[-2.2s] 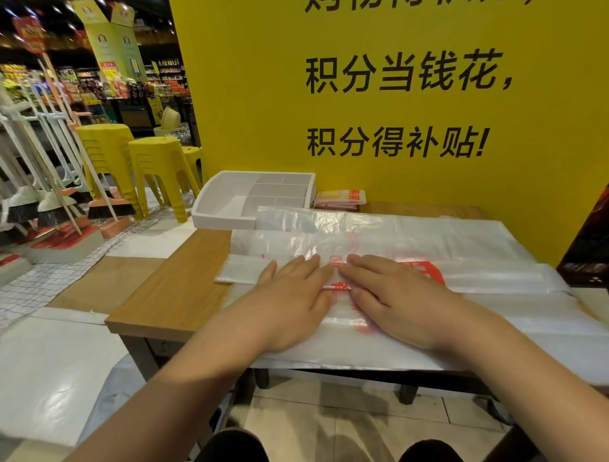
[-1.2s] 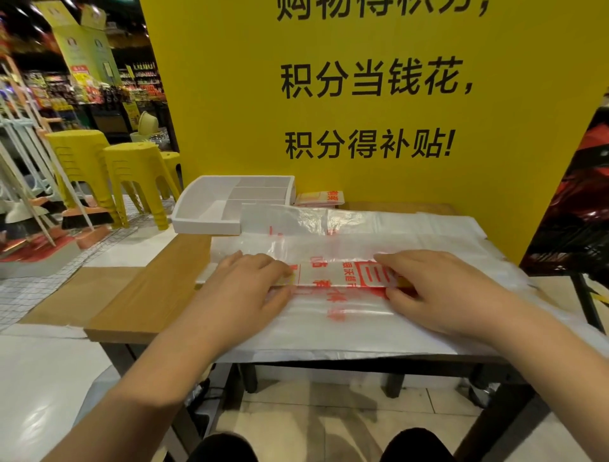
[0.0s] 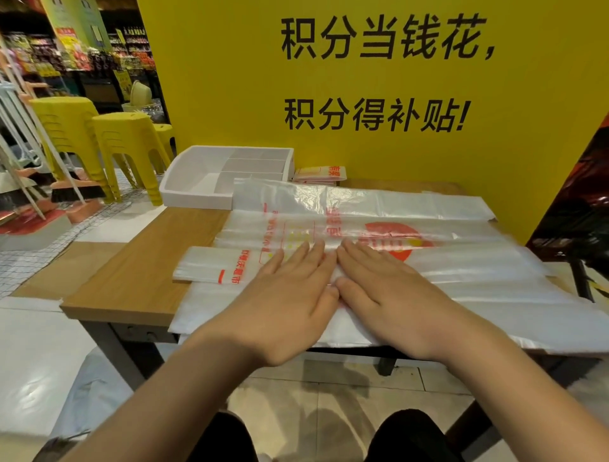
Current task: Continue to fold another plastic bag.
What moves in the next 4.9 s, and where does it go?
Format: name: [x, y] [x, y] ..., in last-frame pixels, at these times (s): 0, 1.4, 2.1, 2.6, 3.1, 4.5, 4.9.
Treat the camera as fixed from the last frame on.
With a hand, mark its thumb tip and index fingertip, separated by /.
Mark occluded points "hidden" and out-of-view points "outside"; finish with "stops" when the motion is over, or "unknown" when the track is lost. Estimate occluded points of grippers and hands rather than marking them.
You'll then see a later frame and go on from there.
translucent plastic bag with red print: [354, 265] [389, 236] [344, 268] [350, 322] [339, 286] [339, 285] [343, 293]
left hand: [336, 281]/[338, 242] [248, 173]/[283, 148] [364, 372]/[367, 336] [340, 371]/[353, 369] [341, 386]/[338, 380] [336, 361]/[345, 339] [334, 419]/[332, 326]
right hand: [340, 275]/[334, 240] [391, 241]/[398, 242] [338, 240]/[351, 218] [374, 438]/[359, 403] [365, 366]/[368, 377] [360, 394]/[355, 330] [385, 403]/[373, 347]

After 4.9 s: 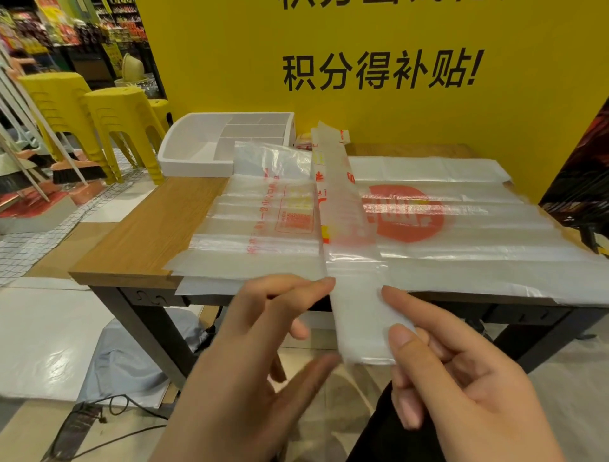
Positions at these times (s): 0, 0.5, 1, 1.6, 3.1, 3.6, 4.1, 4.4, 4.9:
translucent plastic bag with red print: [348, 243] [336, 267] [336, 251] [349, 243] [341, 246] [342, 238] [340, 231] [341, 213] [334, 212]
left hand: [341, 364]/[338, 276] [300, 316]/[325, 298] [328, 325]/[335, 299] [321, 306]/[318, 304] [326, 312]/[339, 259] [321, 293]/[338, 247] [319, 279]/[331, 268] [325, 248]/[315, 255] [325, 232]/[321, 207]
right hand: [393, 346]/[380, 295] outside/[398, 295] [371, 320]/[359, 313] [369, 325]/[360, 322] [367, 333]/[364, 254] [370, 299]/[349, 260] [367, 269]/[353, 267] [357, 240]/[358, 253] [356, 233]/[350, 225]

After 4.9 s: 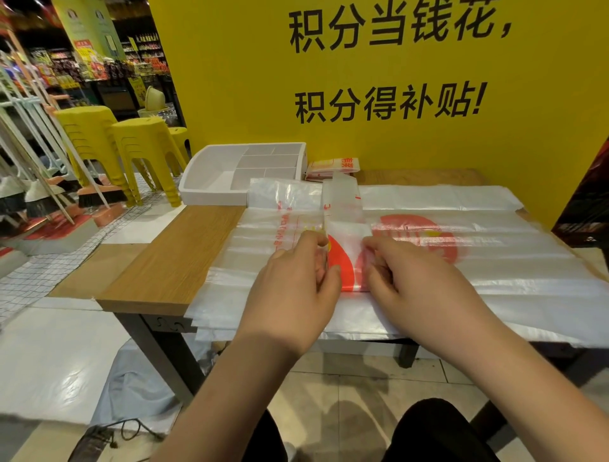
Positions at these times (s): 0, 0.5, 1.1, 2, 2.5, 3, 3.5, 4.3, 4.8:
translucent plastic bag with red print: [345, 243] [347, 243] [348, 246] [359, 269] [352, 263] [352, 237] [336, 246] [327, 246] [329, 253]
left hand: [337, 262]/[333, 238] [342, 270]/[343, 254] [342, 288]/[344, 240] [344, 308]/[352, 264] [331, 296]/[341, 284] [330, 266]/[330, 272] [326, 259]/[319, 227] [335, 263]/[324, 250] [331, 278]/[319, 227]
right hand: [367, 263]/[361, 254] [362, 264]/[353, 247] [370, 287]/[355, 237] [392, 299]/[352, 283] [372, 291]/[353, 287] [355, 246]/[359, 260] [345, 247]/[343, 230] [338, 248]/[327, 221] [341, 279]/[321, 227]

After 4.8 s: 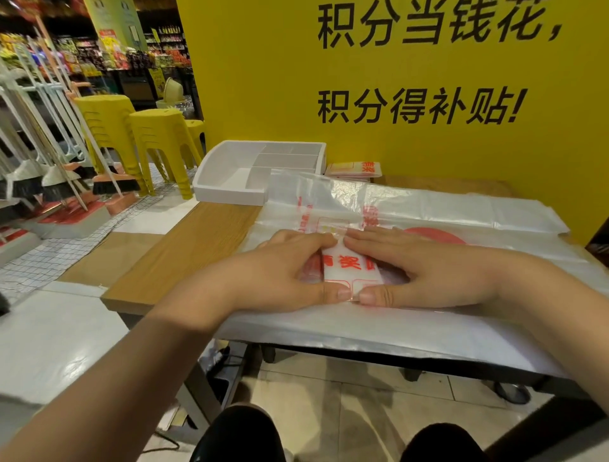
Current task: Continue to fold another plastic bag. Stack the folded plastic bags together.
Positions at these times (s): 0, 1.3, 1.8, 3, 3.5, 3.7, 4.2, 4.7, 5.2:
translucent plastic bag with red print: [348, 265] [345, 271] [347, 268] [372, 148] [359, 166] [361, 163] [357, 160] stops
translucent plastic bag with red print: [400, 252] [400, 252] [400, 252] [400, 252] [400, 252] [400, 252] [400, 252] [390, 257] [385, 258]
left hand: [351, 294]/[338, 235] [327, 272]/[342, 248] [318, 280]/[338, 250] [344, 140]/[352, 138] [346, 163]/[341, 170] [349, 159]/[343, 167] [366, 194]/[362, 176] [331, 334]/[338, 273] [307, 320]/[324, 295]
right hand: [362, 295]/[341, 236] [355, 273]/[338, 244] [378, 278]/[359, 244] [387, 147]/[397, 137] [374, 159]/[367, 164] [379, 158]/[369, 158] [404, 199]/[397, 181] [469, 356]/[441, 276] [489, 359]/[423, 299]

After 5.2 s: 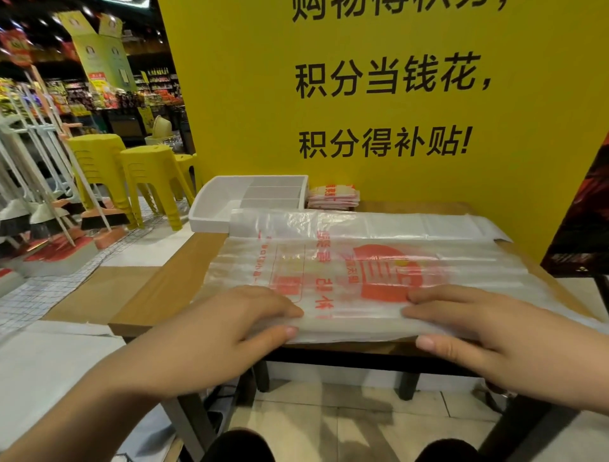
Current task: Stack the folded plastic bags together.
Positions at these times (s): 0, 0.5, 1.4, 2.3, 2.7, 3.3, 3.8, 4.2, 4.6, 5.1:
left hand: [295, 326]/[309, 307] [276, 289]/[290, 280] [281, 334]/[294, 285] [270, 324]/[304, 295] [274, 299]/[286, 296] [276, 275]/[282, 256] [310, 310]/[322, 270] [318, 310]/[315, 265] [274, 304]/[280, 267] [277, 308]/[273, 274]
right hand: [437, 344]/[392, 305] [416, 291]/[415, 298] [418, 323]/[391, 284] [395, 332]/[379, 292] [402, 315]/[387, 291] [384, 275]/[373, 255] [347, 297]/[331, 269] [336, 299]/[327, 279] [461, 290]/[425, 267] [407, 312]/[388, 281]

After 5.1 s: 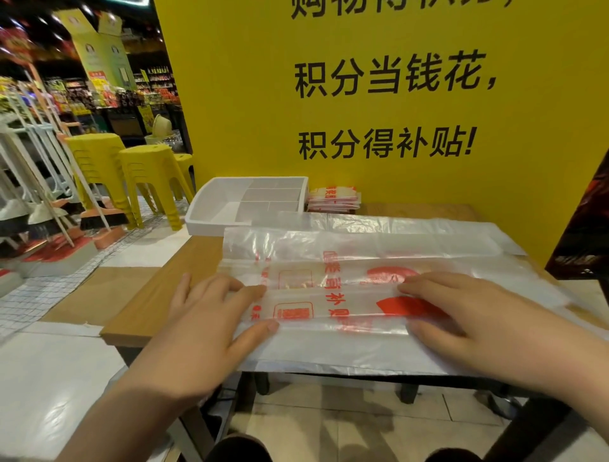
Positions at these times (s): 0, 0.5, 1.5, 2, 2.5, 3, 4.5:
translucent plastic bag with red print: [369, 281] [362, 271] [355, 272] [362, 274] [368, 275] stops
left hand: [274, 319]/[271, 282] [265, 311]/[282, 289] [279, 283]/[299, 262] [317, 302]/[318, 269] [287, 307]/[285, 266] [284, 299]/[297, 269] [340, 301]/[343, 264]
right hand: [410, 324]/[390, 290] [397, 293]/[375, 280] [372, 279]/[361, 261] [366, 293]/[355, 265] [488, 278]/[492, 261] [396, 309]/[377, 266] [357, 289]/[349, 258]

